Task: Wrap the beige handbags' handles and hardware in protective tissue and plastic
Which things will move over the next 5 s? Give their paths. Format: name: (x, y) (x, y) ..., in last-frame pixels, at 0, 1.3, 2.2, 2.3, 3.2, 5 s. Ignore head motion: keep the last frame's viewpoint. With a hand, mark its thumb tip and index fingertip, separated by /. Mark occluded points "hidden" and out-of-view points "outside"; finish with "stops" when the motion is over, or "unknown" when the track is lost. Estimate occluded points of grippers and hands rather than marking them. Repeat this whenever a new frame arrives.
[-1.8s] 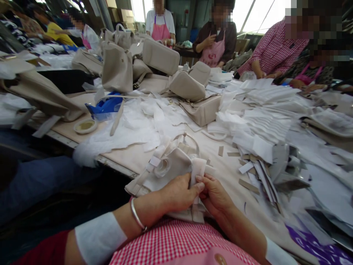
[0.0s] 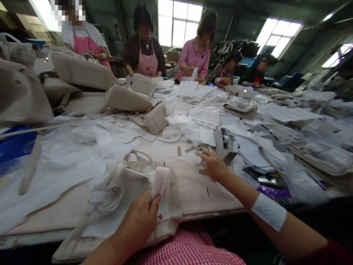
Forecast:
beige handbag with tissue-wrapped straps: (126, 206) (126, 208) (118, 216) (118, 215) (111, 218) (109, 222)
small white paper strip: (201, 158) (159, 182) (158, 200) (160, 196) (150, 202) (150, 196)
left hand: (159, 195)/(159, 204) (154, 198)/(154, 205) (149, 203)/(150, 208) (149, 203)/(151, 209) (150, 204)/(152, 210) (152, 203)/(149, 217)
right hand: (204, 162)/(197, 155) (169, 194)/(163, 195) (160, 202)/(157, 207) (160, 197)/(155, 202) (140, 208)/(141, 202) unknown

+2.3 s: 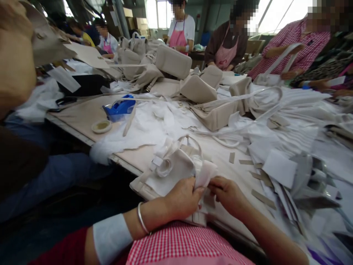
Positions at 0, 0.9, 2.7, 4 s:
small white paper strip: (206, 187) (203, 187) (202, 182) (190, 179)
right hand: (210, 189)/(203, 189) (200, 187)/(198, 182) unknown

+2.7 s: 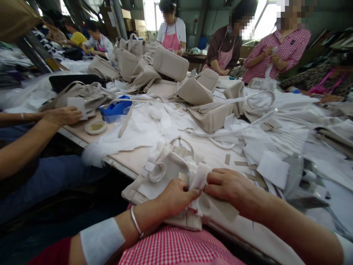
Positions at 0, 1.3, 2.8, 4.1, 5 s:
small white paper strip: (197, 184) (186, 182) (192, 185) (191, 184) (189, 184)
left hand: (203, 192)/(196, 201) (200, 189)/(199, 193) (197, 190)/(196, 197) (197, 192)/(192, 202) (197, 192)/(194, 199)

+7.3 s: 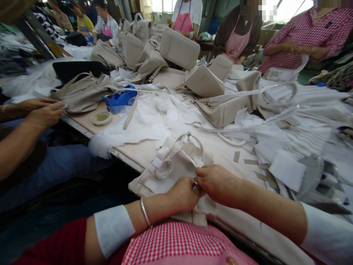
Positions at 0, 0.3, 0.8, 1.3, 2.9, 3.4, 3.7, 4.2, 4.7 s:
beige handbag with tissue-wrapped straps: (174, 180) (174, 180) (174, 180) (173, 179) hidden (189, 169) (178, 177) (174, 180) (174, 178)
small white paper strip: (197, 183) (197, 182) (198, 184) (200, 181) hidden (204, 179) (202, 180) stops
piece of clear tape: hidden hidden hidden hidden hidden (342, 211) (286, 199) (202, 181) (199, 180)
left hand: (205, 190)/(202, 198) (205, 189)/(201, 198) (205, 192)/(203, 197) (209, 184)/(206, 194) unknown
right hand: (203, 189)/(202, 190) (207, 190)/(202, 191) (201, 205)/(199, 182) (212, 191)/(205, 182) unknown

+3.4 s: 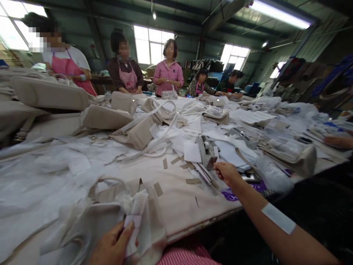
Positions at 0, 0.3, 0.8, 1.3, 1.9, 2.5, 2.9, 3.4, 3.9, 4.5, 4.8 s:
beige handbag with tissue-wrapped straps: (108, 228) (95, 255) outside (96, 259) (93, 260) (93, 260) (96, 262) outside (103, 259) (100, 256) (110, 247)
small white paper strip: (132, 222) (133, 223) (132, 225) (136, 222) (135, 225) (133, 224) (131, 221) (128, 223) (139, 215) (132, 215) (136, 207)
piece of clear tape: (212, 163) (190, 179) (124, 230) (126, 229) (127, 230) (127, 227) hidden hidden hidden hidden hidden
left hand: (136, 220)/(135, 236) (131, 225)/(135, 238) (127, 231)/(132, 242) (126, 235)/(131, 237) (126, 236)/(130, 239) (127, 229)/(140, 228) (113, 242)/(116, 239) (119, 244)/(115, 231) (53, 231)/(65, 219) (66, 222)/(61, 237) (64, 231)/(64, 239)

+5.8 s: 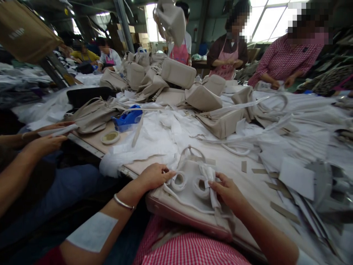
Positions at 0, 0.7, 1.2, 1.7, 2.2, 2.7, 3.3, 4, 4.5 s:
beige handbag with tissue-wrapped straps: (190, 195) (193, 197) (205, 200) (224, 189) (218, 179) (214, 181) (209, 183) (212, 182) (217, 184)
small white paper strip: (211, 184) (216, 188) (233, 195) hidden hidden hidden hidden hidden hidden
left hand: (175, 172)/(167, 177) (173, 185)/(170, 187) (189, 192)/(184, 193) (317, 187)/(284, 182) (187, 166)/(181, 153) (180, 172)/(175, 170) (185, 187)/(177, 176) (183, 174)/(184, 179) (197, 179)/(185, 170)
right hand: (210, 180)/(209, 176) (190, 255)/(185, 203) (195, 243)/(186, 226) (230, 218)/(221, 211) (275, 224)/(259, 207) (226, 164)/(218, 153) (186, 160)/(186, 157) (191, 159)/(182, 156) (194, 160)/(195, 156)

